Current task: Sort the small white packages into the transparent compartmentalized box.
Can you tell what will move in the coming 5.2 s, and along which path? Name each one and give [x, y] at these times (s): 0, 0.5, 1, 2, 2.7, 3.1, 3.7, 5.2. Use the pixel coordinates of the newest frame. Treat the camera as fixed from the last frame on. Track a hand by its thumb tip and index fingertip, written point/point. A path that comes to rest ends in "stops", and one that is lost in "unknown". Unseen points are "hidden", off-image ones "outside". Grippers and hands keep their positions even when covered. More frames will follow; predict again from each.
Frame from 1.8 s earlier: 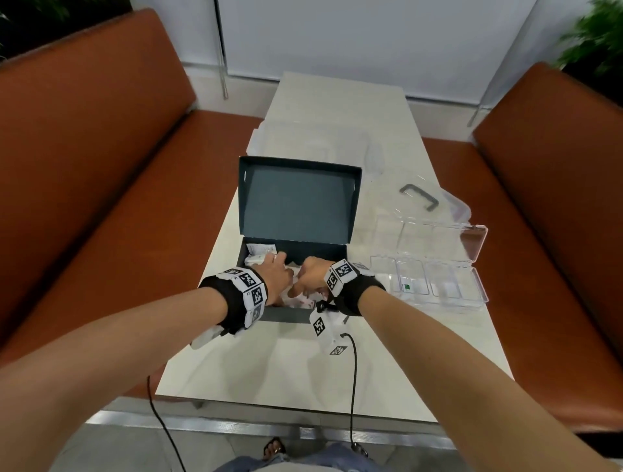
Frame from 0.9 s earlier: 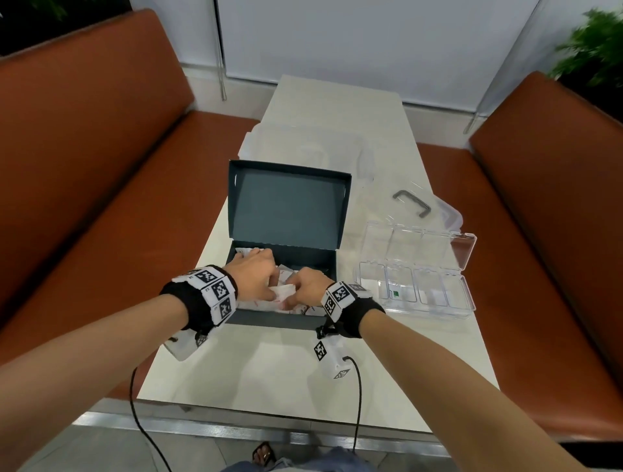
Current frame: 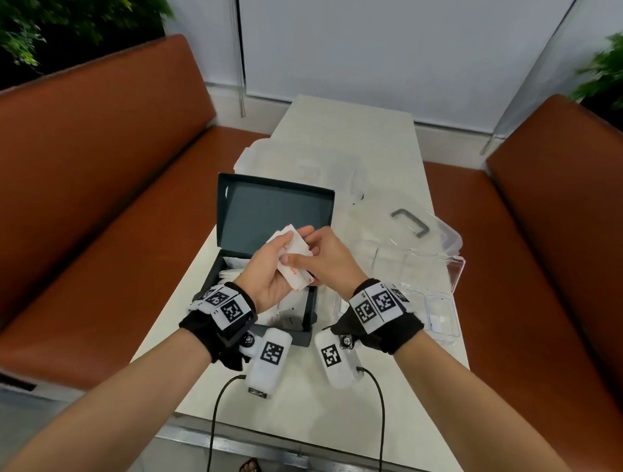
bunch of small white packets: [293, 257] [311, 252] [341, 255] [358, 256] [373, 303] [374, 307] [371, 292] [358, 258]
small white packet with red print: hidden hidden hidden [386, 264] [411, 314] [406, 318] stops
left hand: [292, 234]/[313, 229] [302, 232]/[313, 230] [342, 254]/[345, 259] [376, 265]/[374, 267] [385, 319]/[379, 318] [384, 319]/[376, 317] [392, 294]/[379, 309] [370, 271]/[370, 254]
right hand: [281, 256]/[299, 244] [324, 262]/[329, 257] [363, 256]/[356, 254] [387, 255]/[388, 254] [418, 298]/[407, 300] [411, 304]/[402, 302] [414, 292]/[403, 291] [399, 271]/[401, 270]

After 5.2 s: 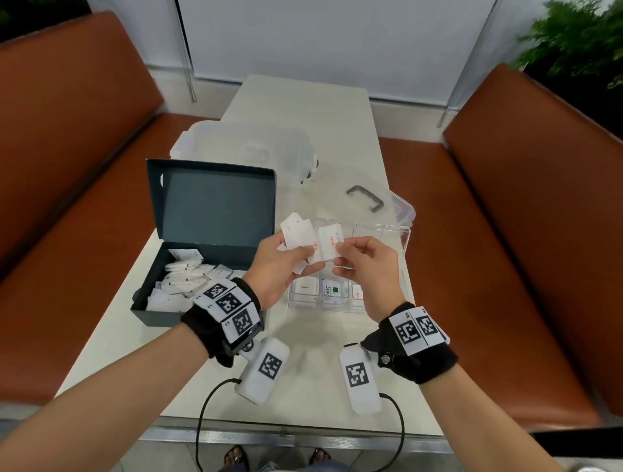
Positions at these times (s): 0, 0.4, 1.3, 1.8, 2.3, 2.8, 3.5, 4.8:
bunch of small white packets: [301, 236] [311, 241] [338, 246] [324, 253] [321, 257] [317, 257] [318, 260] [325, 282]
small white packet with red print: [331, 240] [341, 247] [362, 262] [366, 284] [359, 291] stops
left hand: [312, 248]/[313, 231] [322, 250]/[325, 234] [349, 256]/[351, 246] [333, 262]/[334, 260] [330, 263]/[331, 262] [328, 264]/[329, 263] [333, 267]/[336, 260] [336, 253]/[351, 269]
right hand: [340, 245]/[342, 244] [331, 252]/[335, 256] [364, 248]/[362, 244] [368, 268]/[360, 271] [357, 282]/[356, 279] [362, 267]/[359, 272] [354, 249]/[350, 239] [356, 250]/[353, 245]

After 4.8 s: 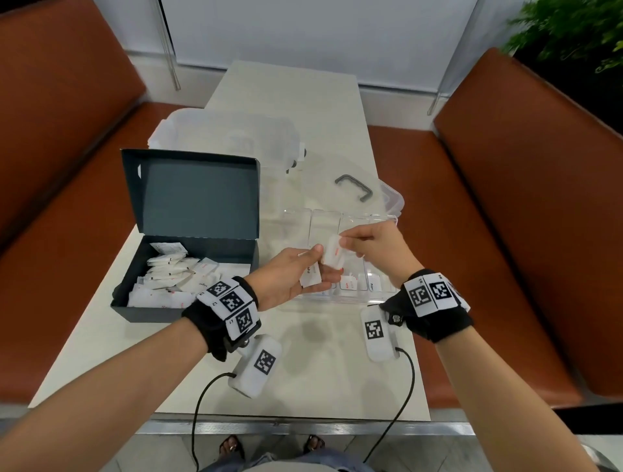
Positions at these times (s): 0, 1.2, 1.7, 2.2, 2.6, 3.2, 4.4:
bunch of small white packets: [311, 273] [311, 275] [308, 274] [307, 261] [354, 227] hidden hidden
small white packet with red print: [335, 252] [345, 280] stops
left hand: [321, 243]/[337, 260] [320, 281]/[323, 282] [318, 281]/[321, 281] [311, 226]/[335, 242] [354, 226]/[363, 227] [357, 265]/[363, 265] [209, 230]/[217, 229]
right hand: [342, 240]/[339, 235] [340, 282]/[341, 269] [342, 286]/[339, 270] [344, 245]/[335, 244] [362, 232]/[361, 232] [382, 275]/[383, 269] [248, 221]/[245, 217]

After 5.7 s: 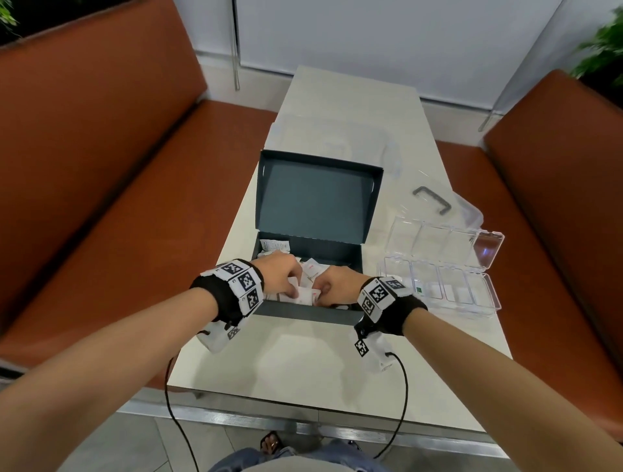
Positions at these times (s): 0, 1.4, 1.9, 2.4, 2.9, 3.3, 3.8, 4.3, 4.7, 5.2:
bunch of small white packets: [304, 293] [379, 244] [426, 255] [417, 255] [412, 257] [422, 268] [431, 264] [430, 274] [418, 267] [423, 264]
small white packet with red print: hidden [425, 238] [473, 267] [461, 280] [451, 292] [470, 295] stops
small white packet with red print: hidden hidden hidden hidden hidden hidden hidden hidden [461, 274] [473, 267]
left hand: [299, 293]/[296, 285] [401, 226]/[403, 233] [446, 253]/[448, 261] [438, 253]/[439, 262] [432, 255]/[435, 262] [434, 226]/[441, 260] [440, 267]/[448, 262] [456, 278]/[450, 278] [438, 268]/[434, 268] [440, 271]/[434, 271]
right hand: [316, 301]/[313, 296] [422, 245]/[417, 240] [477, 259]/[471, 255] [463, 281]/[452, 281] [446, 291]/[438, 279] [461, 254]/[449, 250] [450, 256]/[449, 252] [447, 264]/[442, 255] [451, 264]/[450, 260] [466, 261]/[466, 254]

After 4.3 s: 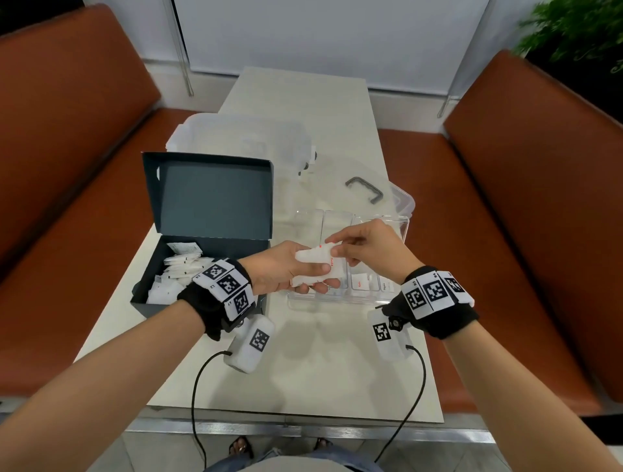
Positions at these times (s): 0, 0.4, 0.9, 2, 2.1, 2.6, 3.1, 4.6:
small white packet with red print: hidden [332, 261] [347, 253] [358, 276] [358, 278] stops
left hand: [333, 266]/[336, 266] [322, 257]/[326, 258] [327, 259]/[328, 260] [320, 263]/[320, 265] [321, 264]/[321, 265] [320, 263]/[319, 265] [318, 262]/[318, 265] [332, 256]/[337, 258]
right hand: [332, 252]/[328, 243] [338, 252]/[336, 248] [354, 248]/[355, 240] [353, 278]/[349, 266] [352, 280]/[351, 271] [354, 285]/[351, 270] [358, 253]/[355, 245] [348, 246]/[346, 239]

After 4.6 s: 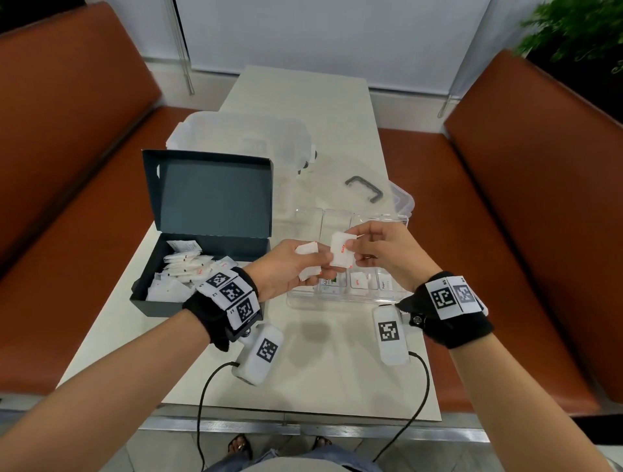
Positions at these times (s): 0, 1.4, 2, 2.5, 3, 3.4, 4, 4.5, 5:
bunch of small white packets: [309, 261] [332, 256] [333, 252] [352, 250] [360, 273] [359, 276] stops
left hand: [331, 255]/[336, 257] [328, 243]/[342, 253] [313, 234]/[330, 258] [319, 233]/[333, 262] [318, 238]/[331, 263] [318, 237]/[334, 264] [318, 237]/[334, 264] [315, 233]/[331, 259] [286, 235]/[295, 245]
right hand: [347, 245]/[345, 238] [340, 248]/[337, 244] [345, 246]/[341, 243] [362, 245]/[359, 242] [369, 263]/[363, 260] [366, 266]/[360, 263] [355, 282]/[349, 266] [350, 285]/[352, 266] [341, 239]/[336, 232]

